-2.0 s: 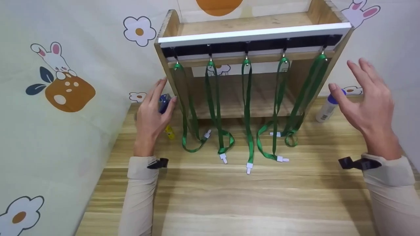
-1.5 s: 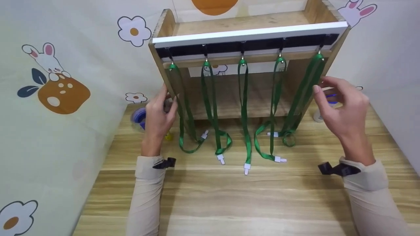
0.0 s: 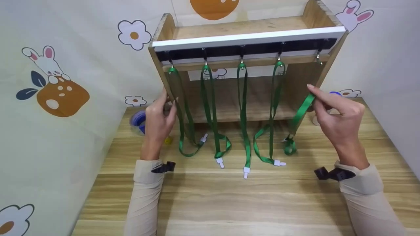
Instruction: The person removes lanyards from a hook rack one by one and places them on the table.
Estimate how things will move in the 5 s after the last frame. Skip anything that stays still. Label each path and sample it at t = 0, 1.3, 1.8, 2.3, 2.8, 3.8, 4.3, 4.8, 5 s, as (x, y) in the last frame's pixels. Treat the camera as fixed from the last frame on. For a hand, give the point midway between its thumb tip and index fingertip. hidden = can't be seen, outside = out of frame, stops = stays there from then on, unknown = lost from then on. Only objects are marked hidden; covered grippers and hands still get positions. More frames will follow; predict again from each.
green lanyard with white clip: (299, 117) (309, 114) (323, 115) (323, 121) (316, 135) (313, 144) (308, 148) stops
right hand: (311, 93) (321, 91) (336, 91) (338, 93) (318, 116) (305, 135) (308, 140) (290, 120) (281, 106)

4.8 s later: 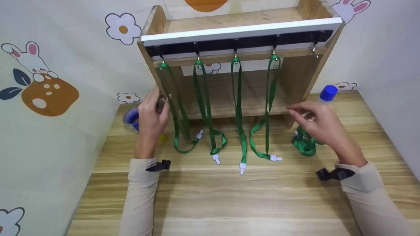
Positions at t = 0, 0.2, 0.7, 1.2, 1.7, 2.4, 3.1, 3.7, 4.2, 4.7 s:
green lanyard with white clip: (268, 112) (268, 112) (268, 112) (270, 112) (271, 117) (268, 121) (277, 118) (279, 140) (274, 146) (271, 145)
right hand: (286, 114) (276, 101) (268, 100) (269, 102) (276, 94) (276, 98) (292, 95) (270, 129) (268, 133) (265, 131)

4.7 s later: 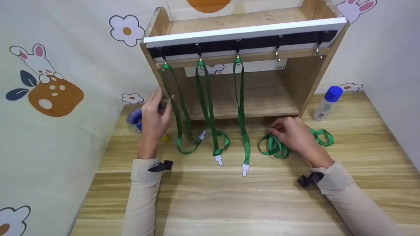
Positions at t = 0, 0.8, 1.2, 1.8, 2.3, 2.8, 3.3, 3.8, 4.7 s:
green lanyard with white clip: (241, 117) (241, 117) (241, 117) (242, 117) (243, 115) (245, 113) (245, 116) (248, 129) (247, 128)
right hand: (268, 132) (264, 123) (245, 107) (239, 108) (241, 105) (245, 103) stops

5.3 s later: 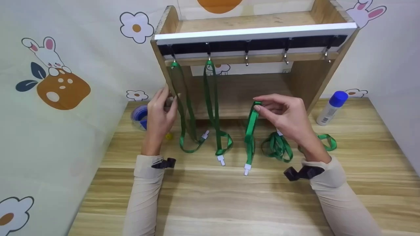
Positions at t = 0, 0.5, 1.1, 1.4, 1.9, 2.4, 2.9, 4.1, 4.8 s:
green lanyard with white clip: (251, 131) (250, 130) (249, 130) (253, 130) (252, 145) (246, 148) (249, 149) (245, 144) (245, 144)
right hand: (253, 107) (255, 107) (258, 106) (258, 109) (251, 133) (243, 169) (241, 178) (255, 146) (314, 89)

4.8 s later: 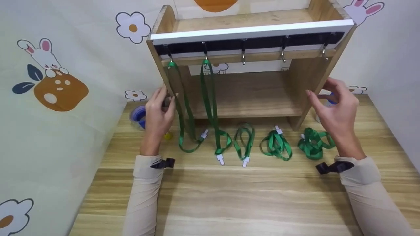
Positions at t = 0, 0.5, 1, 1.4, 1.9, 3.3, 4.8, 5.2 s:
green lanyard with white clip: (213, 115) (213, 115) (213, 115) (213, 113) (207, 111) (211, 124) (212, 129) (215, 141)
left hand: (171, 92) (161, 87) (197, 93) (212, 106) (204, 103) (208, 105) (210, 112) (218, 123)

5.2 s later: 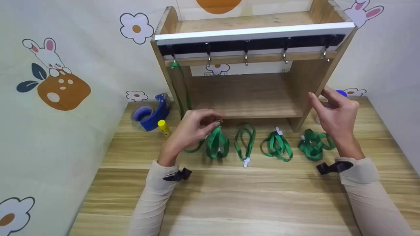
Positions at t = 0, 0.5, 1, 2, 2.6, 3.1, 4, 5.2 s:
green lanyard with white clip: (217, 142) (221, 153) (221, 155) (215, 149) stops
green lanyard with white clip: (184, 106) (184, 106) (184, 106) (184, 106) (184, 106) (191, 114) (184, 124) (156, 129)
left hand: (219, 124) (223, 136) (226, 140) (218, 119) (176, 94) (191, 109) (171, 98) (154, 111)

